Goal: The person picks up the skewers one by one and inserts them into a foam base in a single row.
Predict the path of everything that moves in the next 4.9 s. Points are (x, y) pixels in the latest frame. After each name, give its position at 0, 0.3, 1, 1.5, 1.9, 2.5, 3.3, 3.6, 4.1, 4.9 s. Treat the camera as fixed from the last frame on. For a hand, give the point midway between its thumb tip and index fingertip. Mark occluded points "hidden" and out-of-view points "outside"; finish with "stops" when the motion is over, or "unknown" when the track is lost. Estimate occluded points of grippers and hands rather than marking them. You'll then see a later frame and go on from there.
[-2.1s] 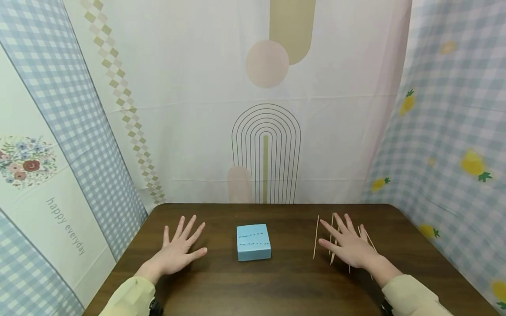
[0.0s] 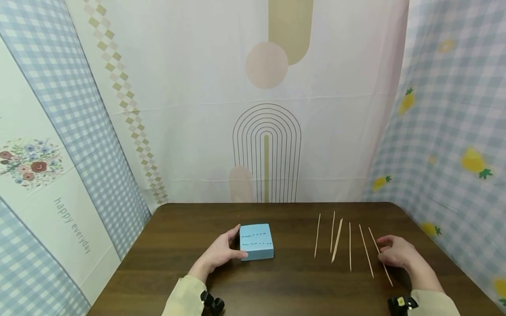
wooden skewer: hidden (384, 254) (360, 237) (332, 225) (301, 215) (275, 205) (248, 216) (248, 217) (247, 221) (245, 224)

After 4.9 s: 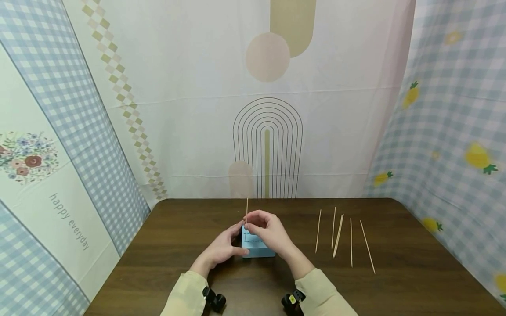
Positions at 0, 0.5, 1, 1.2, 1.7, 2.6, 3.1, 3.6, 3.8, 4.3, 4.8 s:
right hand: (246, 222) (247, 224) (248, 227) (247, 230) (247, 231) (248, 234) (250, 234) (252, 233) (253, 233) (271, 233) (310, 229)

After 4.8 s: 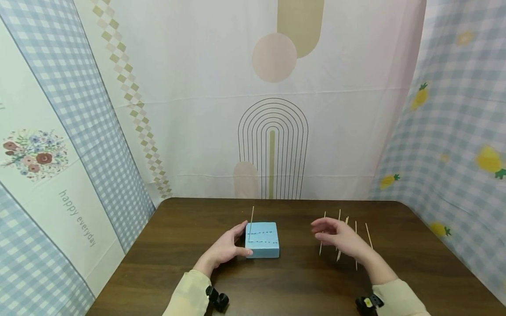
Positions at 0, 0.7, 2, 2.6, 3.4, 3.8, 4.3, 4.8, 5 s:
wooden skewer: (372, 249) (372, 249) (371, 250) (371, 244) (332, 224) (306, 220) (280, 216) (268, 211) (264, 212)
right hand: (314, 230) (367, 234) (373, 245) (371, 239) (330, 226) (304, 224) (279, 221) (265, 218) (262, 218)

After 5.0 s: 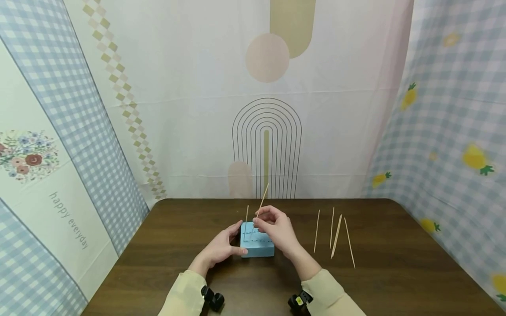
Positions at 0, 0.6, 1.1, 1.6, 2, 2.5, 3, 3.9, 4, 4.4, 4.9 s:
wooden skewer: (259, 211) (254, 213) (253, 215) (252, 217) (252, 220) stops
right hand: (256, 217) (253, 219) (252, 222) (251, 226) stops

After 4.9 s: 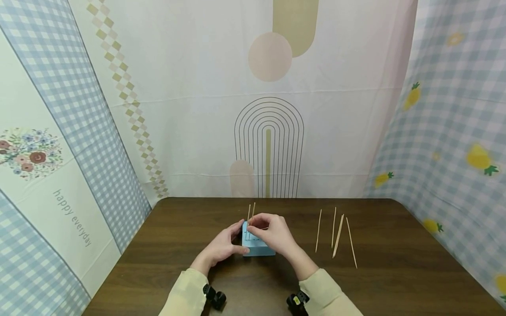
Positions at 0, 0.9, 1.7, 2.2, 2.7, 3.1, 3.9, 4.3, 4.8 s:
right hand: (249, 226) (253, 223) (252, 225) (251, 224) (252, 224) (257, 222) (320, 218) (350, 224) (349, 232)

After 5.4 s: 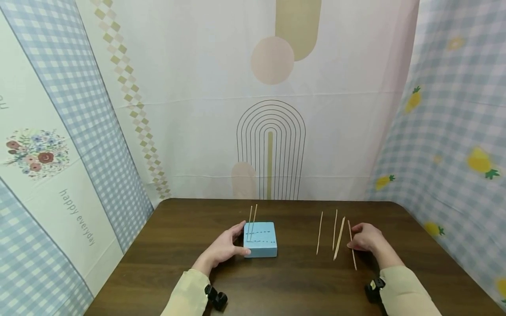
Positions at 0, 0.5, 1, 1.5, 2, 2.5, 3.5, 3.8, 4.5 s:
wooden skewer: (352, 245) (354, 245) (356, 242) (351, 240) (330, 230) (296, 219) (273, 206) (270, 206) (266, 211)
right hand: (352, 237) (355, 236) (358, 233) (353, 230) (330, 219) (298, 211) (273, 205) (270, 207) (265, 211)

